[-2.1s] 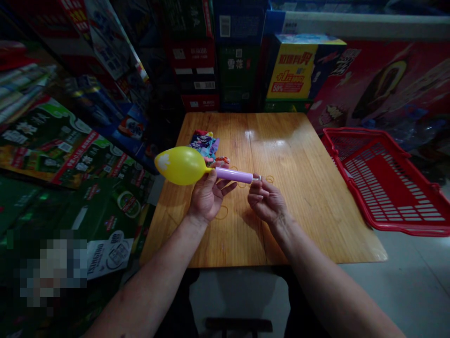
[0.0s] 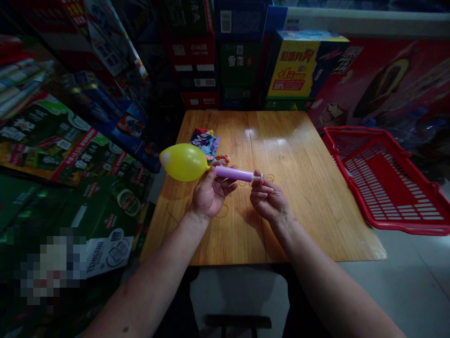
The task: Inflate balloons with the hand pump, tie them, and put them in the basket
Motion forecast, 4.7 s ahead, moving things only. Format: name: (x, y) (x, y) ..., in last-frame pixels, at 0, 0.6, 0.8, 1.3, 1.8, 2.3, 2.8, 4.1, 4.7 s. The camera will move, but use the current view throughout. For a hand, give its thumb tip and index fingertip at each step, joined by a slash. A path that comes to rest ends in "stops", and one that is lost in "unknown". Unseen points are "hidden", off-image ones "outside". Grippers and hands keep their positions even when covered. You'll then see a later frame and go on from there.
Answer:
yellow balloon with white print: (184, 162) (179, 160) (179, 165) (174, 163) (175, 163) (166, 159) (160, 158) (183, 156) (162, 161)
purple hand pump: (234, 174) (228, 171) (229, 173) (227, 170) (227, 173) (221, 167) (216, 166) (230, 174) (220, 167)
left hand: (213, 167)/(220, 162) (207, 163)/(215, 159) (209, 167)/(215, 162) (210, 167)/(215, 161) (207, 167)/(214, 163) (206, 165)/(212, 160) (204, 165)/(210, 159) (210, 166)/(216, 161) (205, 164)/(213, 159)

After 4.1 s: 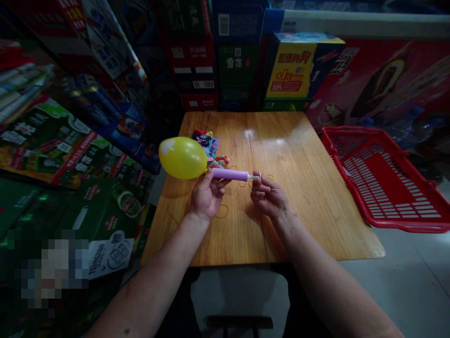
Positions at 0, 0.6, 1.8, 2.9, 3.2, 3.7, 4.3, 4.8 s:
yellow balloon with white print: (183, 158) (162, 163) (178, 164) (178, 159) (174, 161) (177, 161) (180, 164) (175, 165)
purple hand pump: (230, 175) (220, 168) (232, 176) (232, 174) (231, 174) (229, 174) (232, 179) (230, 178)

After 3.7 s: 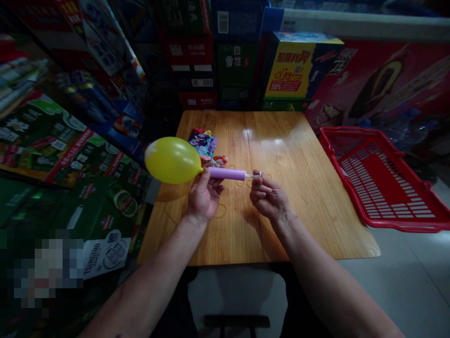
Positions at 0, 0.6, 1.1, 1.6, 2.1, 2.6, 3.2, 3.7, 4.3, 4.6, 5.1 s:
yellow balloon with white print: (173, 160) (176, 163) (172, 164) (171, 167) (170, 164) (159, 162) (166, 163) (173, 164) (175, 150) (150, 153) (165, 161)
purple hand pump: (226, 174) (229, 178) (227, 178) (228, 178) (228, 177) (220, 172) (229, 178) (232, 177) (228, 177) (213, 169) (228, 176)
right hand: (260, 175)/(261, 172) (257, 178)/(256, 176) (256, 178)/(255, 176) (255, 178)/(254, 176) (257, 176)/(256, 175) (262, 176)/(262, 174) (255, 178)/(254, 176) (257, 177)/(257, 175) (253, 179)/(252, 177) (262, 175)/(263, 173) (254, 178)/(251, 177)

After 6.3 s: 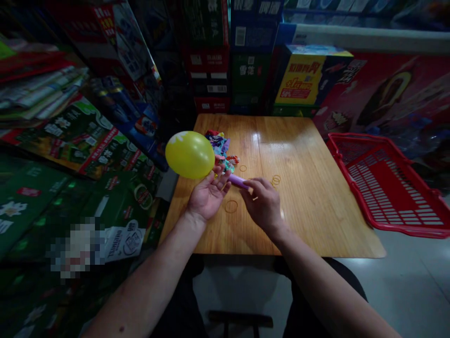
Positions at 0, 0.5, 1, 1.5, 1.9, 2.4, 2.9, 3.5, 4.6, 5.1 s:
yellow balloon with white print: (190, 155) (173, 240) (217, 264) outside outside (205, 322) (220, 312) outside outside outside
yellow rubber band: hidden hidden hidden hidden hidden (265, 190) (258, 216) (241, 290) (218, 323) outside
left hand: (214, 173)/(218, 168) (223, 247)/(228, 239) outside outside outside (211, 275)/(216, 269) (218, 258)/(221, 250) (238, 316)/(239, 297) outside/(202, 302) outside
right hand: (245, 189)/(243, 182) (224, 262)/(214, 248) (247, 313)/(242, 320) outside outside (268, 192)/(265, 193) unknown

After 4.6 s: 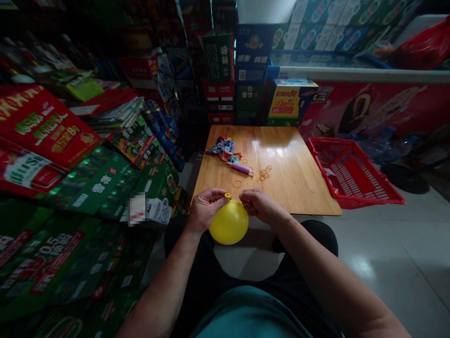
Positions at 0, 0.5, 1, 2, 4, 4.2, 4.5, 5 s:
yellow balloon with white print: (229, 222) (233, 235) (234, 228) (231, 221) (318, 178) (331, 173) (340, 171) (338, 172)
yellow rubber band: (234, 199) (240, 209) (236, 199) hidden hidden hidden hidden hidden
left hand: (231, 199)/(228, 194) (240, 209)/(247, 209) (242, 201)/(241, 193) (246, 203)/(249, 203) (348, 178)/(337, 166) (356, 171)/(350, 161) unknown
right hand: (241, 201)/(248, 202) (238, 201)/(247, 203) (237, 198)/(241, 202) (245, 195)/(249, 200) (372, 178)/(364, 180) (380, 175)/(373, 177) (378, 171)/(377, 173) (364, 174)/(365, 177)

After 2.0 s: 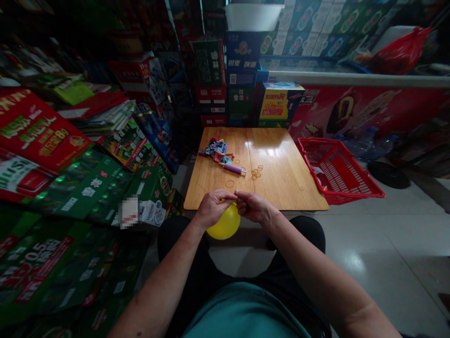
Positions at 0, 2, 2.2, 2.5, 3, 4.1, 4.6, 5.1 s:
yellow balloon with white print: (224, 220) (307, 175) (320, 170) (328, 168) (326, 170) (322, 173) stops
left hand: (235, 199)/(238, 200) (330, 173)/(321, 163) (338, 167)/(333, 158) unknown
right hand: (234, 193)/(238, 197) (351, 173)/(345, 175) (359, 170)/(353, 172) (359, 167)/(358, 169) (347, 170)/(348, 173) (272, 167)/(272, 167) (245, 164)/(243, 165) (244, 166)/(242, 167)

